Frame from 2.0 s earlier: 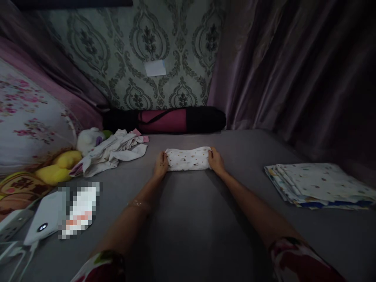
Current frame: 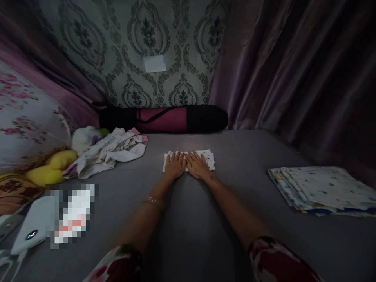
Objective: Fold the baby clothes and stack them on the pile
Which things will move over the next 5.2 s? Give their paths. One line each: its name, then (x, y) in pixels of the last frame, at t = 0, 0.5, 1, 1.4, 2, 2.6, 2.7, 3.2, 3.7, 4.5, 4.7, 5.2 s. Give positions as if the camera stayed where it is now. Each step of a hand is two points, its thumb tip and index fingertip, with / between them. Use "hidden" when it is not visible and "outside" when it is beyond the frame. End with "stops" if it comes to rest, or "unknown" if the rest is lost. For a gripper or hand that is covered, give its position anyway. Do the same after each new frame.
left hand: (185, 161)/(183, 154) (183, 158)/(179, 152) (182, 159)/(178, 153) (176, 159)/(170, 154) (180, 156)/(177, 150) (183, 156)/(182, 151) (182, 156)/(181, 152) (179, 152)/(179, 151) (181, 154)/(180, 151) (180, 157)/(176, 153) (178, 157)/(174, 152) (175, 156)/(173, 154)
right hand: (188, 163)/(185, 155) (192, 159)/(192, 152) (192, 160)/(192, 153) (201, 158)/(207, 152) (195, 156)/(197, 148) (186, 162)/(184, 154) (184, 164)/(183, 155) (179, 166)/(177, 156) (185, 160)/(184, 153) (197, 157)/(203, 151) (200, 156)/(206, 151) (201, 156)/(207, 152)

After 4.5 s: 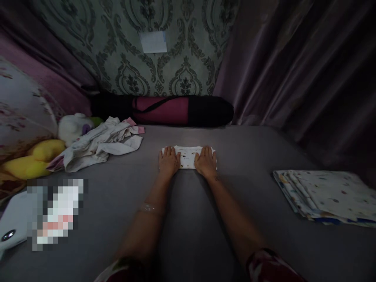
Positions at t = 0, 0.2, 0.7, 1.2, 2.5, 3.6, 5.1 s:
white baby garment with small colorful print: (188, 157) (189, 158) (188, 158) (188, 157) (196, 189) (195, 186) (194, 183)
left hand: (179, 153)/(175, 148) (177, 152)/(172, 147) (174, 151)/(172, 149) (170, 152)/(170, 149) (164, 170)/(165, 167) (163, 194)/(171, 189) (184, 181)/(183, 168)
right hand: (197, 154)/(204, 147) (200, 153)/(207, 147) (201, 153)/(208, 148) (206, 150)/(206, 148) (241, 190)/(238, 182) (230, 194)/(219, 194) (199, 184)/(199, 170)

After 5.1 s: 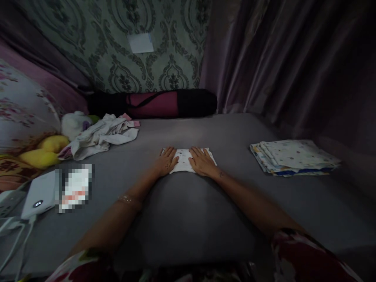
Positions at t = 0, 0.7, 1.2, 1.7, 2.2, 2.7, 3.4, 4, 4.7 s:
left hand: (178, 158)/(176, 150) (169, 157)/(169, 150) (164, 155)/(165, 149) (162, 155)/(164, 149) (162, 156)/(161, 147) (160, 153)/(160, 147) (155, 151)/(159, 146) (155, 151)/(158, 147) (169, 161)/(171, 154)
right hand: (190, 159)/(189, 150) (198, 157)/(199, 149) (197, 155)/(197, 147) (195, 157)/(195, 150) (179, 159)/(179, 150) (172, 158)/(172, 149) (161, 158)/(163, 150) (156, 157)/(159, 148) (183, 159)/(185, 150)

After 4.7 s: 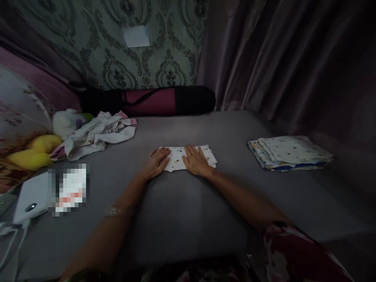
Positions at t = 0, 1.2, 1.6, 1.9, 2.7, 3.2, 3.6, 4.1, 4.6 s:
white baby garment with small colorful print: (184, 158) (186, 157) (180, 158) (178, 158) (273, 145) (296, 143) (292, 145) (274, 148) (270, 147)
left hand: (169, 159)/(171, 152) (166, 158)/(163, 151) (166, 157)/(159, 159) (170, 154)/(167, 155) (265, 138)/(261, 135) (291, 141)/(285, 139) (285, 146)/(281, 143) (255, 147)/(251, 145) (185, 147)/(181, 144)
right hand: (183, 156)/(185, 147) (211, 149)/(208, 145) (205, 153)/(207, 158) (205, 157)/(209, 159) (316, 141)/(318, 142) unknown

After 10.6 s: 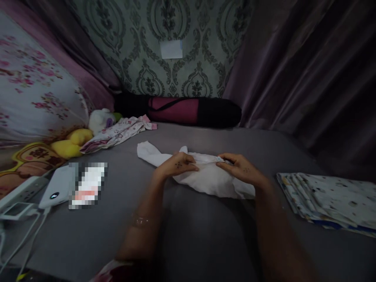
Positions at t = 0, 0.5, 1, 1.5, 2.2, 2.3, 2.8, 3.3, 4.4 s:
plain white long-sleeved baby shirt: (207, 176) (202, 172) (202, 173) (203, 175) (208, 146) (206, 143) (209, 154) (204, 127) (209, 168)
left hand: (200, 169)/(195, 169) (183, 161)/(189, 155) (181, 168)/(189, 167) (178, 157)/(179, 158) (166, 124)/(166, 123) (163, 115)/(162, 116) (167, 90)/(162, 96) unknown
right hand: (217, 163)/(212, 162) (217, 169)/(211, 166) (217, 179)/(208, 174) (222, 172)/(220, 172) (261, 142)/(255, 140) (266, 131)/(261, 131) (270, 88)/(266, 90) (265, 90)/(262, 96) (340, 124)/(303, 117)

